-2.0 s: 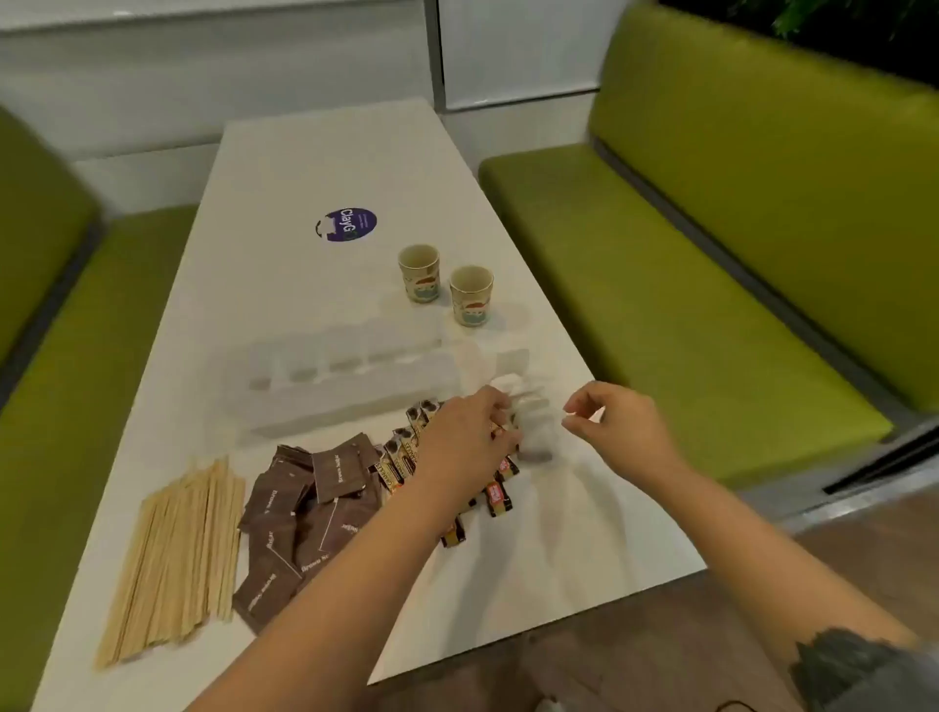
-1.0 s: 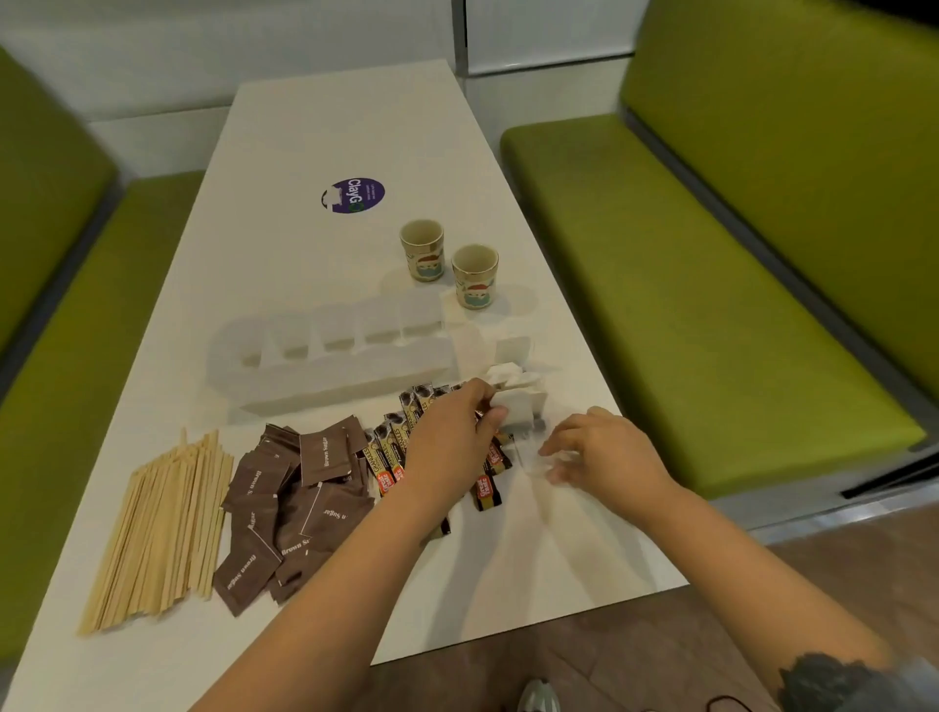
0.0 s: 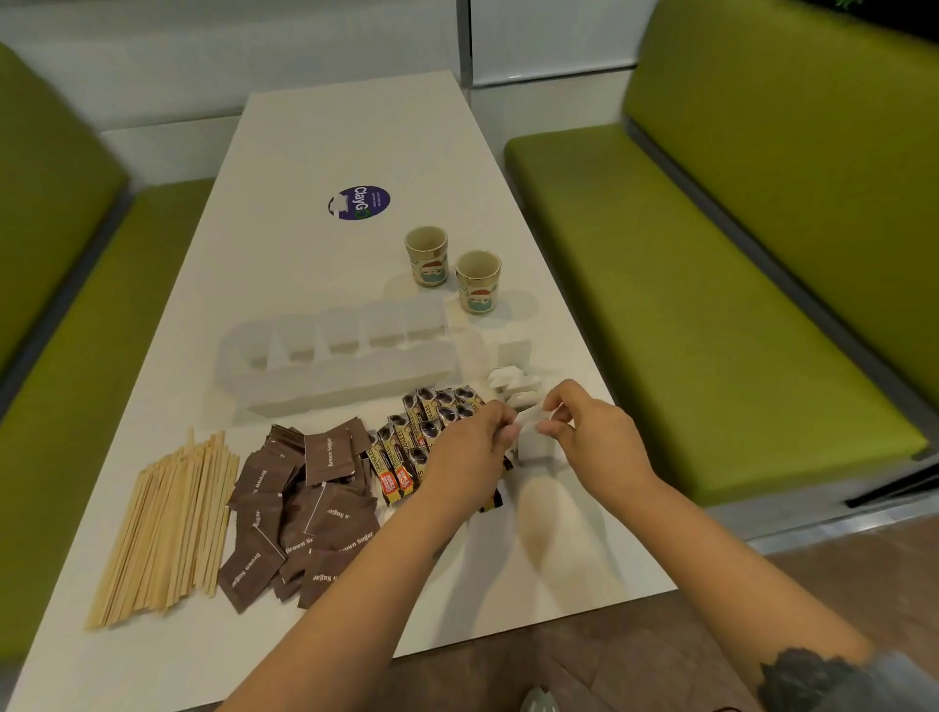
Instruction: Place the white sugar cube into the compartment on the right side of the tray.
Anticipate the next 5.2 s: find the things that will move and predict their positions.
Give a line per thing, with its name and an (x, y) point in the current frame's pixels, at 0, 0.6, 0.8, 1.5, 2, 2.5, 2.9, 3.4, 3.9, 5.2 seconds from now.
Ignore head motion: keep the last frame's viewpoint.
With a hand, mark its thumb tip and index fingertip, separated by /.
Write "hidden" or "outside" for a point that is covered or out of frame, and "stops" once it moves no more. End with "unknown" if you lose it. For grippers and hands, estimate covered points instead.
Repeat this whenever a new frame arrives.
bunch of white tea bags: (531, 429) (532, 425) (534, 419) (537, 425) (538, 414) (550, 408) (557, 383) (562, 345) (560, 289) (529, 344)
left hand: (514, 421)/(514, 424) (522, 435)/(521, 427) (523, 434)/(522, 427) (526, 424)/(523, 420) (515, 425)/(510, 410) (519, 405)/(512, 400) (513, 395)/(509, 397) (510, 392)/(508, 393) (516, 411)/(513, 415) (491, 309)/(489, 314)
right hand: (542, 416)/(546, 408) (569, 409)/(553, 401) (557, 407)/(549, 388) (549, 399)/(545, 408) (553, 393)/(544, 395) (561, 380)/(553, 383) (573, 356)/(566, 358) (574, 315)/(569, 317) (578, 251)/(571, 252) (526, 319)/(525, 308)

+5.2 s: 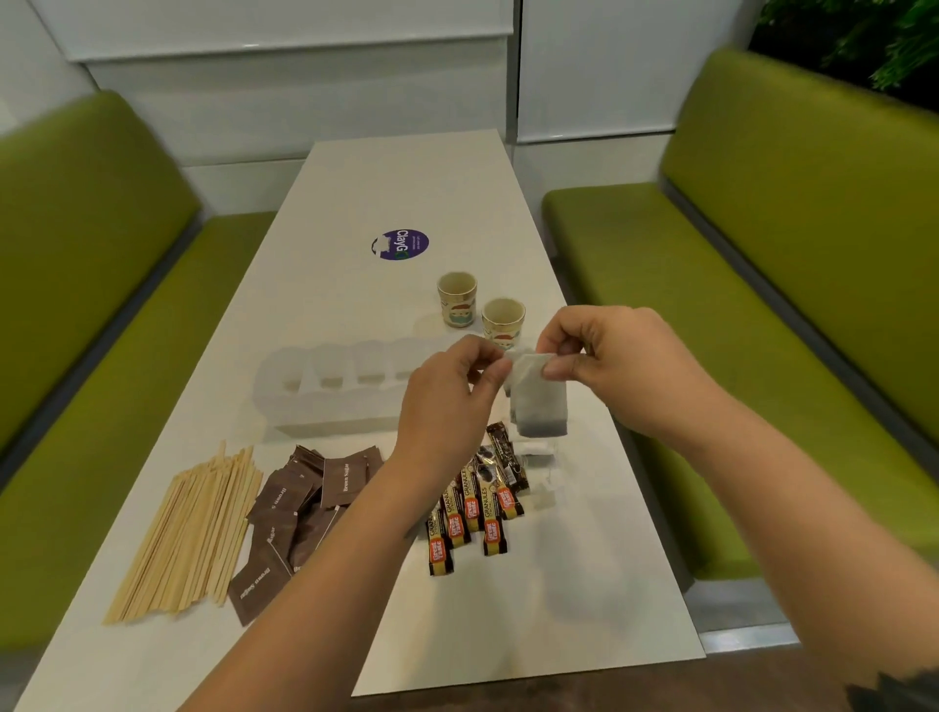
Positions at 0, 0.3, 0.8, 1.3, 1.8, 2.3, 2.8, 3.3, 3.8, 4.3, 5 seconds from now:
bunch of white tea bags: (538, 393) (523, 375) (437, 274) (444, 332) (450, 368) (450, 371) hidden hidden hidden hidden hidden
white tea bag: (530, 400) (530, 400) (530, 400) (530, 400) (530, 400) (530, 400) (530, 400) (527, 394) (518, 362) (506, 351) (512, 356)
white tea bag: hidden hidden hidden hidden hidden hidden (521, 420) (521, 420) (521, 420) (521, 426) (516, 357)
left hand: (508, 357)/(505, 361) (499, 349)/(501, 353) (455, 298)/(435, 262) (456, 347)/(442, 322) (457, 373)/(451, 341) (458, 374)/(458, 347) (479, 349)/(481, 332) (498, 377)/(504, 358) (510, 355)/(516, 335) (496, 344)/(499, 338) (501, 344)/(516, 341)
right hand: (539, 370)/(537, 359) (522, 342)/(515, 327) (439, 242)/(437, 243) (449, 312)/(448, 313) (445, 353)/(453, 353) (448, 357)/(450, 355) (532, 354)/(523, 345) (535, 378)/(535, 377) (527, 342)/(527, 335) (530, 425)/(526, 415) (525, 332)/(533, 345)

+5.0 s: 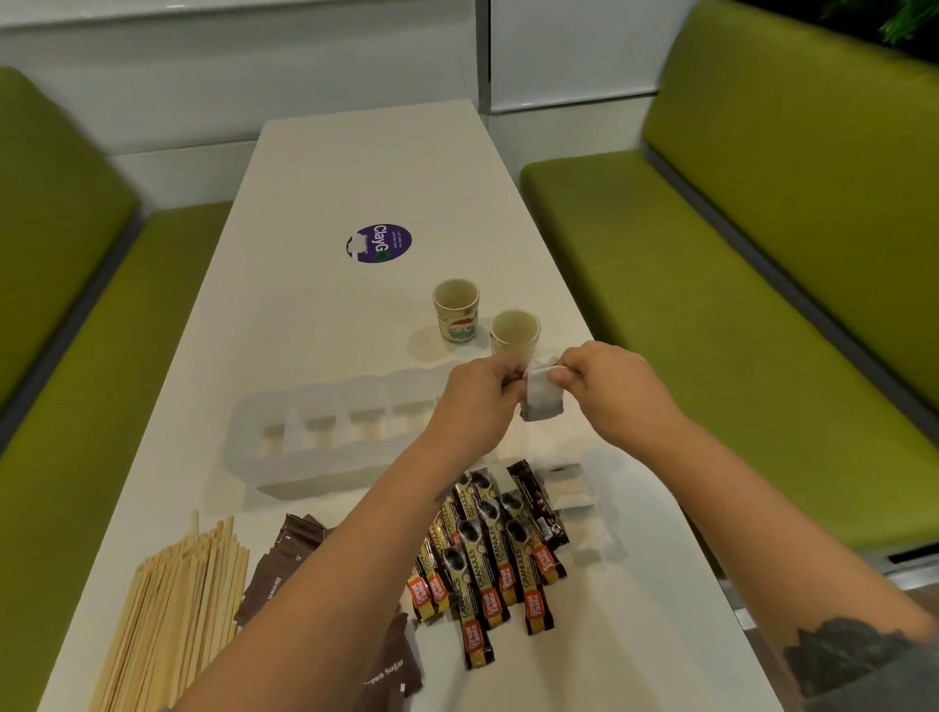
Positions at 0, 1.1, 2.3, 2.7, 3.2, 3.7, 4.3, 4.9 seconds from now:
white tea bag: (538, 392) (489, 342) (455, 392) (457, 385) (459, 395) stops
white tea bag: (544, 393) (492, 339) (456, 392) (459, 384) (459, 396) (459, 409) stops
white tea bag: (562, 477) (562, 477) (562, 477) (562, 477) (562, 477) (562, 477) (554, 457) (554, 430)
left hand: (525, 378)/(541, 372) (457, 395)/(457, 362) (450, 399)/(452, 393) (451, 393)/(455, 378) (510, 434)/(513, 419) (530, 460)/(543, 451) (547, 433)/(541, 431) (543, 413)/(537, 410)
right hand: (552, 361)/(559, 373) (498, 323)/(495, 319) (468, 374)/(459, 384) (460, 374)/(449, 363) (538, 411)/(533, 405) (562, 487)/(562, 472) (557, 433)/(560, 417) (575, 478)/(567, 477)

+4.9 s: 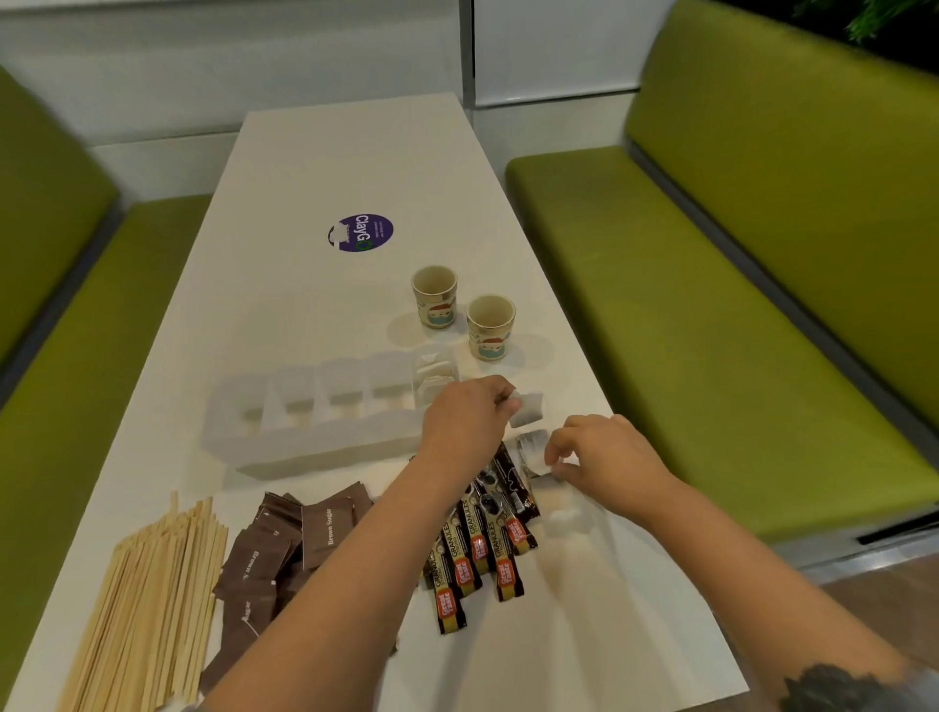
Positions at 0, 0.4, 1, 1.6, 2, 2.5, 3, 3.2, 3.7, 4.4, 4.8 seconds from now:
white tea bag: (527, 408) (527, 415) (529, 427) (517, 407) (505, 376) (467, 328) (429, 338) (428, 352) (426, 370) hidden hidden
white tea bag: (537, 454) (544, 454) (533, 432) (520, 407) (507, 378) (470, 329) (431, 339) (429, 353) (428, 370) hidden hidden
left hand: (515, 391)/(511, 390) (518, 397)/(513, 395) (522, 400)/(518, 405) (510, 394)/(509, 388) (466, 368)/(467, 354) (440, 385)/(433, 349) (428, 379)/(431, 365) (432, 378)/(434, 360) (437, 382)/(418, 351) (434, 344)/(429, 332) (475, 369)/(473, 354)
right hand: (547, 454)/(539, 454) (552, 463)/(537, 444) (547, 410)/(527, 410) (516, 389)/(511, 360) (515, 351)/(512, 349) (483, 302)/(480, 305) (443, 314)/(438, 313) (434, 330)/(428, 330) (434, 360)/(432, 367) (439, 336)/(439, 322) (483, 360)/(484, 348)

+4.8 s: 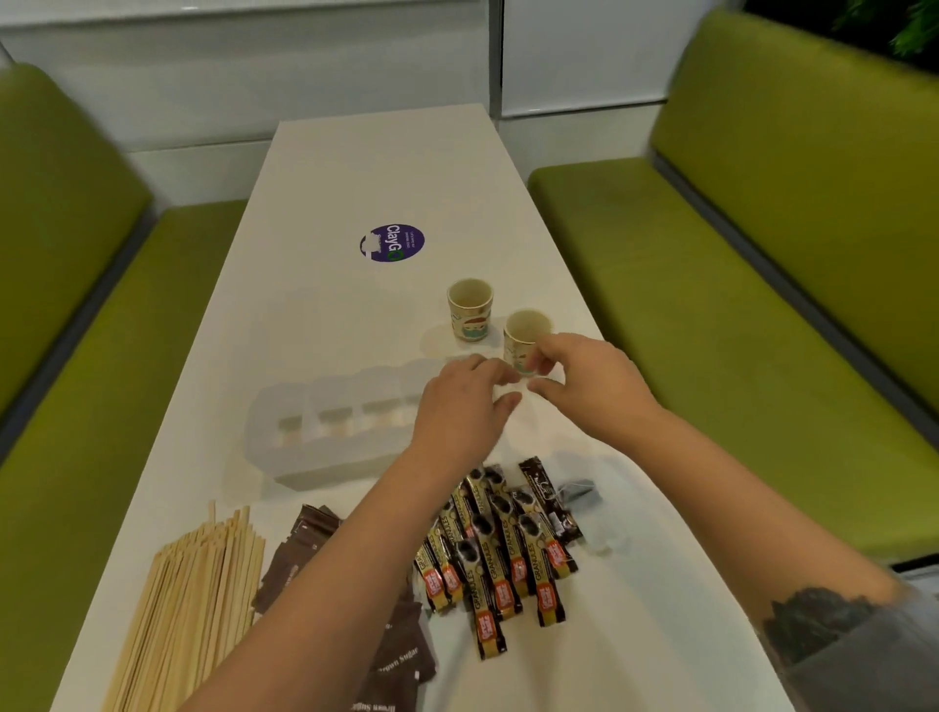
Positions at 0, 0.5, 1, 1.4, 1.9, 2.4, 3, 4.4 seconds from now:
white tea bag: (578, 490) (585, 494) (592, 498) (586, 468) (570, 427) (568, 431) (583, 434) (490, 342)
white tea bag: hidden hidden hidden hidden (584, 493) (582, 489) (592, 435) (493, 341)
left hand: (519, 387)/(516, 371) (619, 551)/(597, 506) (616, 545)/(599, 530) (587, 458)/(575, 455) (564, 413)/(554, 410) (562, 418)/(552, 413) (578, 406)/(569, 414) (471, 399)/(465, 366)
right hand: (527, 378)/(528, 366) (607, 425)/(604, 413) (622, 430)/(618, 419) (622, 431)/(619, 422) (599, 540)/(584, 498) (600, 511)/(599, 519) (608, 394)/(612, 405) (495, 326)/(493, 327)

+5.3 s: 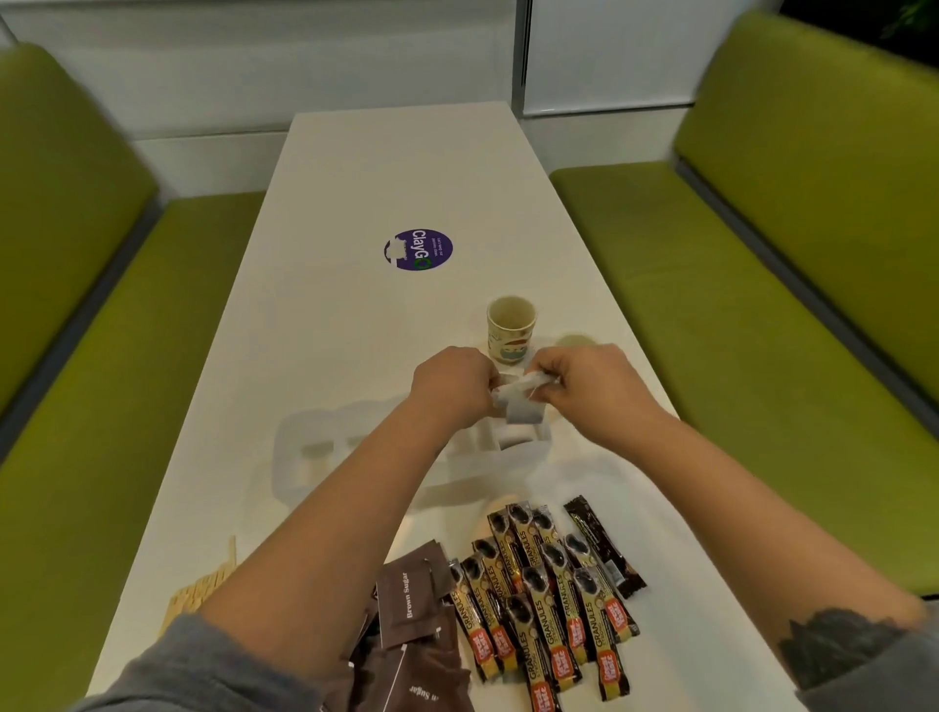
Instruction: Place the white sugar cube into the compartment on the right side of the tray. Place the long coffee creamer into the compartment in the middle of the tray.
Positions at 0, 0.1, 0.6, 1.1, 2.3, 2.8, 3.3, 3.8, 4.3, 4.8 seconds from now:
white tea bag: (522, 399) (518, 416) (510, 423) (513, 424) (522, 423) (522, 423) (522, 423) hidden hidden hidden
white tea bag: (525, 401) (521, 419) (513, 426) (514, 429) (525, 431) (525, 431) (525, 431) hidden hidden hidden
black and gold coffee stick: (528, 549) (528, 549) (528, 549) (528, 549) (528, 549) (546, 558) (543, 539) (466, 390) (453, 393) (452, 402)
black and gold coffee stick: (600, 631) (600, 631) (600, 631) (600, 631) (600, 631) (600, 630) (597, 592) (509, 413) (474, 392) (468, 400)
left hand: (499, 398)/(490, 392) (504, 399)/(492, 394) (501, 387)/(502, 378) (512, 398)/(511, 394) (574, 564)/(541, 506) (575, 594)/(546, 523) (559, 526)/(543, 491) (465, 375)/(458, 357) (452, 371)/(445, 358) (449, 378)/(446, 358)
right hand: (529, 383)/(524, 382) (531, 394)/(522, 398) (512, 401)/(506, 383) (509, 403)/(516, 391) (591, 634)/(583, 545) (588, 651)/(578, 558) (580, 560)/(581, 530) (509, 381)/(512, 375) (468, 367)/(468, 361) (463, 383)/(462, 372)

